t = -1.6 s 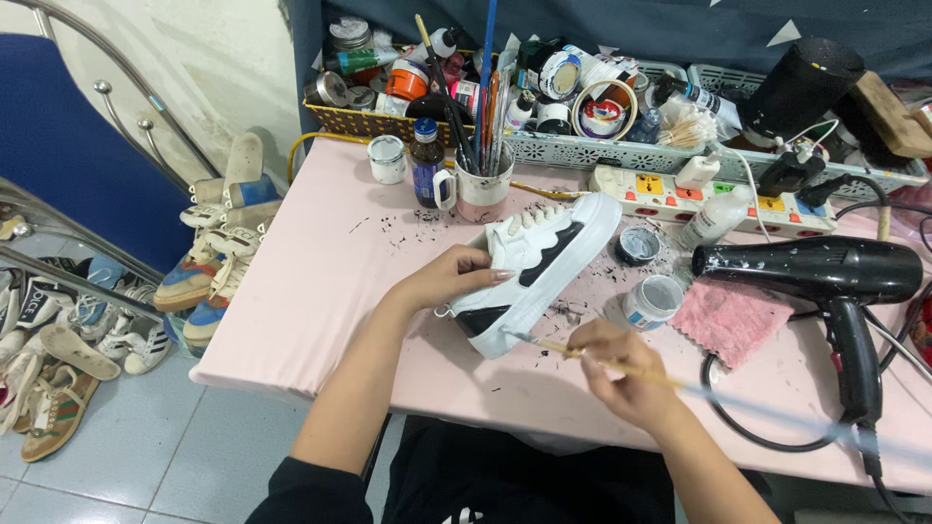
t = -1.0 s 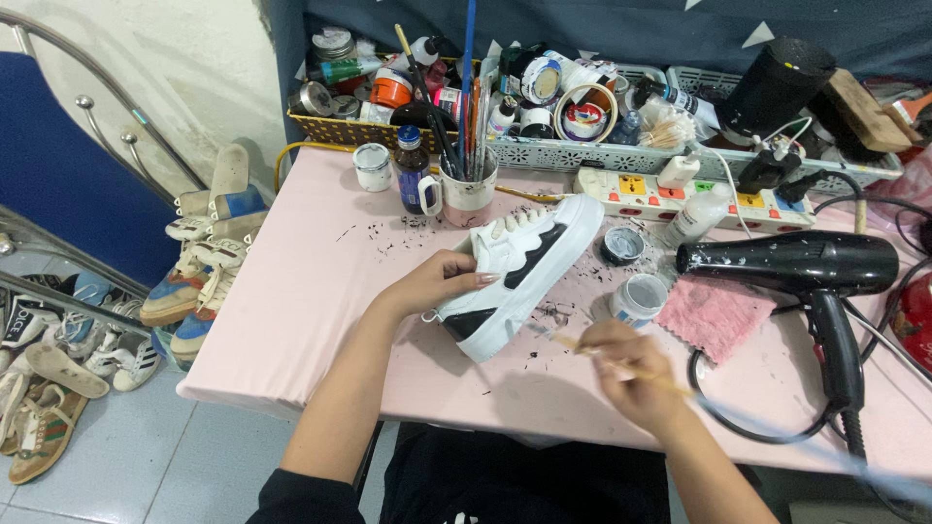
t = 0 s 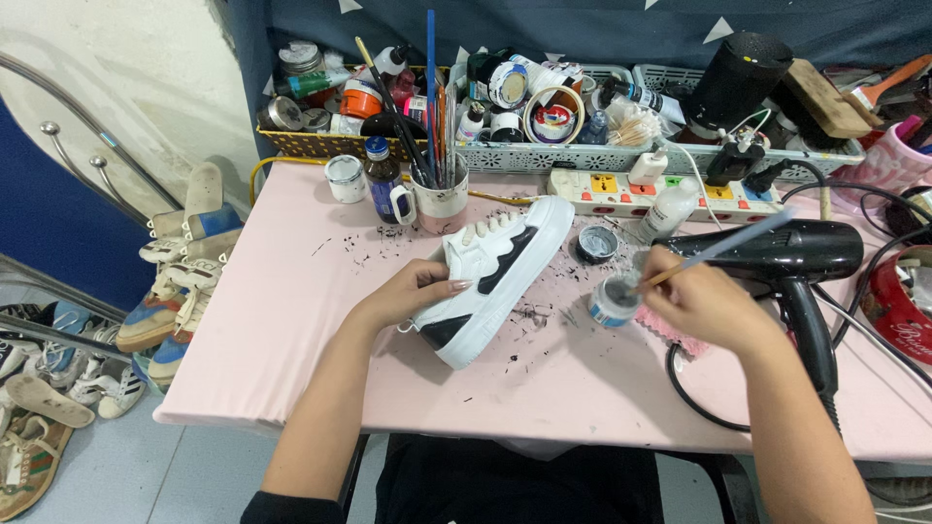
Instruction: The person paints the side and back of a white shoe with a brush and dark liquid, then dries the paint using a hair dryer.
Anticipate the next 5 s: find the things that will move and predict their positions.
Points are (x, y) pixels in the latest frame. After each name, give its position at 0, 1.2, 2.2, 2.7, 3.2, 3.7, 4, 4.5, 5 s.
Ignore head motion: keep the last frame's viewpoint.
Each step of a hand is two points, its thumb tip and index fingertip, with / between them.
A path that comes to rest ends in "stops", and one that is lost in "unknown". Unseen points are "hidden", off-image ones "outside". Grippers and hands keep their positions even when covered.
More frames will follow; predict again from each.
long wooden paintbrush with blue end: (695, 261) (687, 225) (690, 229) (685, 226) (702, 231) (712, 225) (766, 226) (709, 255) (680, 325)
right hand: (644, 297)/(656, 290) (637, 242)/(641, 236) (635, 247)/(642, 239) (640, 243)/(644, 234) (640, 235)/(645, 232) (647, 227)/(659, 222) (691, 209)/(687, 201) (615, 265)/(626, 267) (574, 290)/(595, 283)

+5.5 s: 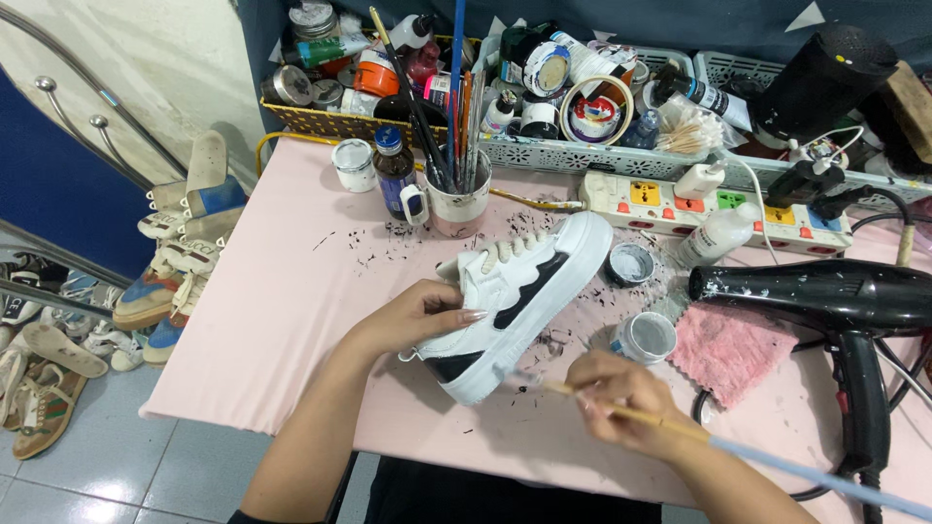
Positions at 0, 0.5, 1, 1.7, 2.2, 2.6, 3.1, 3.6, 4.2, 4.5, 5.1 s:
long wooden paintbrush with blue end: (706, 438) (689, 462) (672, 454) (716, 424) (677, 455) (714, 409) (716, 400) (703, 425) (711, 395) (765, 397) (782, 355)
right hand: (575, 402)/(599, 394) (577, 402)/(595, 396) (587, 373)/(609, 380) (590, 381)/(608, 372) (579, 365)/(597, 369) (624, 327)/(646, 328) (590, 355)/(609, 349) (573, 396)/(591, 395) (631, 325)/(642, 325) (644, 323)/(668, 320) (679, 285)/(701, 288)

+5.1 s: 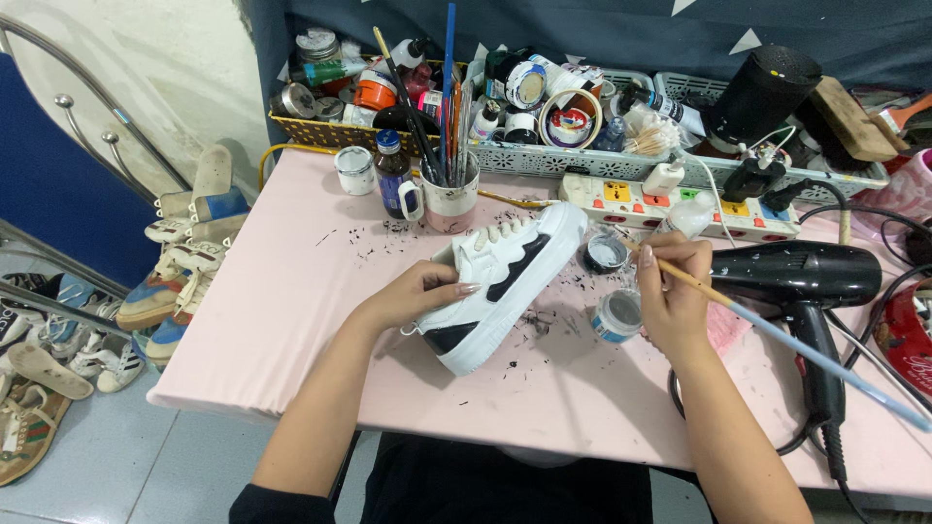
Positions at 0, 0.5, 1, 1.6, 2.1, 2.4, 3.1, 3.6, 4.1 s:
long wooden paintbrush with blue end: (731, 304) (700, 257) (705, 273) (752, 200) (744, 195) (700, 268) (737, 288) (724, 292) (687, 338)
right hand: (645, 253)/(663, 254) (635, 251)/(645, 248) (626, 247)/(637, 238) (658, 198)/(669, 212) (651, 189)/(659, 209) (618, 237)/(634, 249) (646, 250)/(652, 262) (635, 267)/(641, 280) (605, 284)/(616, 300)

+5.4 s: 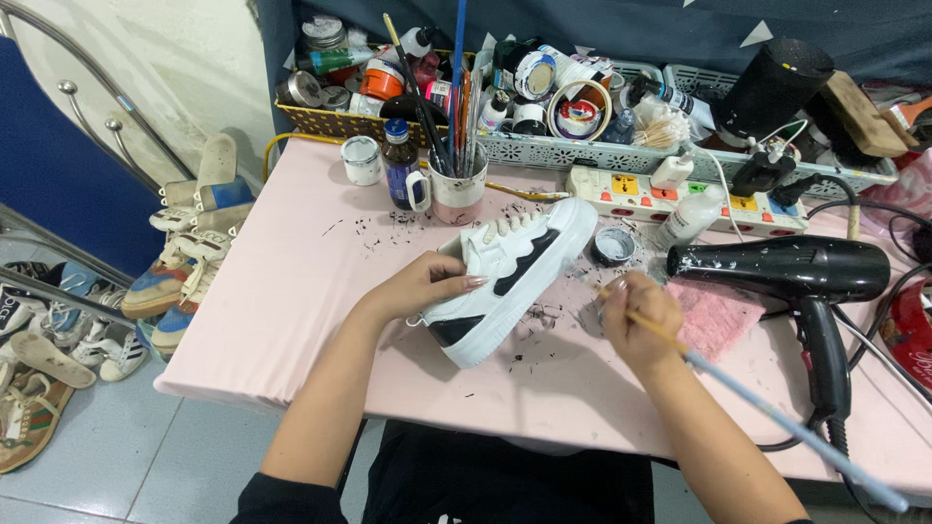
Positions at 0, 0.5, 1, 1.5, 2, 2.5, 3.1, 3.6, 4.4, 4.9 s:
long wooden paintbrush with blue end: (684, 351) (674, 379) (710, 327) (664, 405) (690, 292) (693, 287) (713, 315) (683, 361) (672, 344) (690, 308)
right hand: (618, 279)/(628, 302) (567, 342)/(587, 357) (620, 286)/(624, 302) (558, 352)/(580, 365) (588, 307)/(600, 296) (596, 297)/(605, 290) (611, 286)/(627, 282) (581, 320)/(598, 311) (605, 285)/(618, 281) (621, 260)/(635, 256)

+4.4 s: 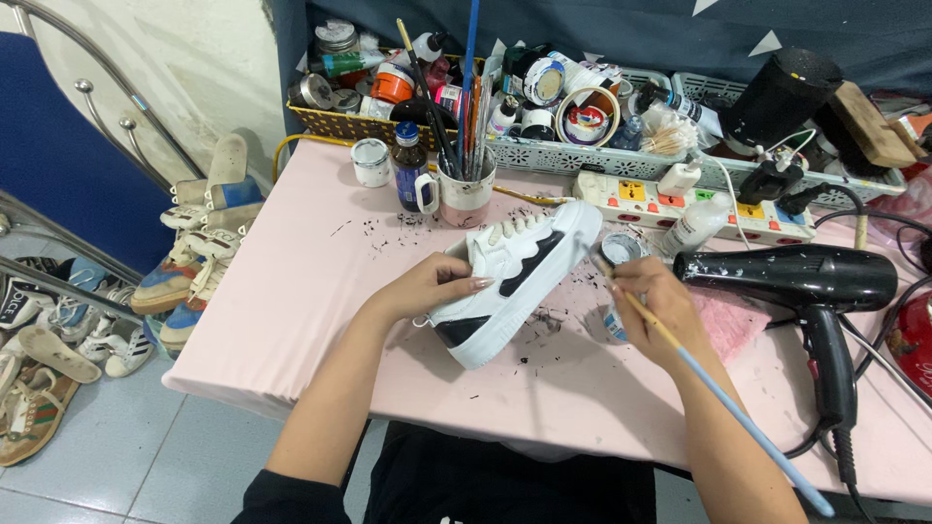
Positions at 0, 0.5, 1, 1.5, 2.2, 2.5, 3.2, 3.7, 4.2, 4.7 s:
long wooden paintbrush with blue end: (680, 349) (698, 313) (736, 302) (731, 313) (758, 242) (716, 234) (716, 230) (743, 253) (696, 292) (672, 363)
right hand: (613, 289)/(626, 285) (629, 264)/(643, 260) (639, 257)/(654, 260) (639, 262)/(652, 267) (667, 218)/(676, 221) (636, 220)/(647, 218) (632, 220)/(646, 218) (655, 229)/(664, 225) (623, 258)/(634, 255) (602, 305)/(614, 300)

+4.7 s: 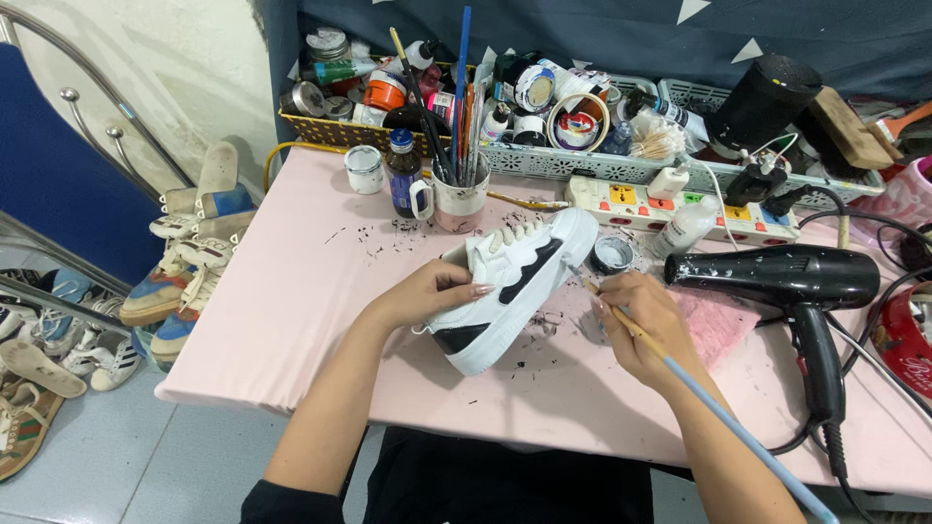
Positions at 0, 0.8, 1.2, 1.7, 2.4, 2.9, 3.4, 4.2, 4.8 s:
long wooden paintbrush with blue end: (670, 362) (652, 395) (733, 363) (603, 364) stops
black hair dryer: (794, 287) (794, 287) (794, 287) (794, 287) (816, 282) (723, 264) (674, 290) (724, 258) (758, 245)
right hand: (598, 307)/(610, 302) (576, 340)/(584, 336) (671, 312)/(674, 303) (646, 306)/(624, 281) (797, 338)/(821, 330) (725, 334)/(748, 303) (682, 345)/(708, 325) (716, 317)/(739, 286) (741, 309)/(769, 296)

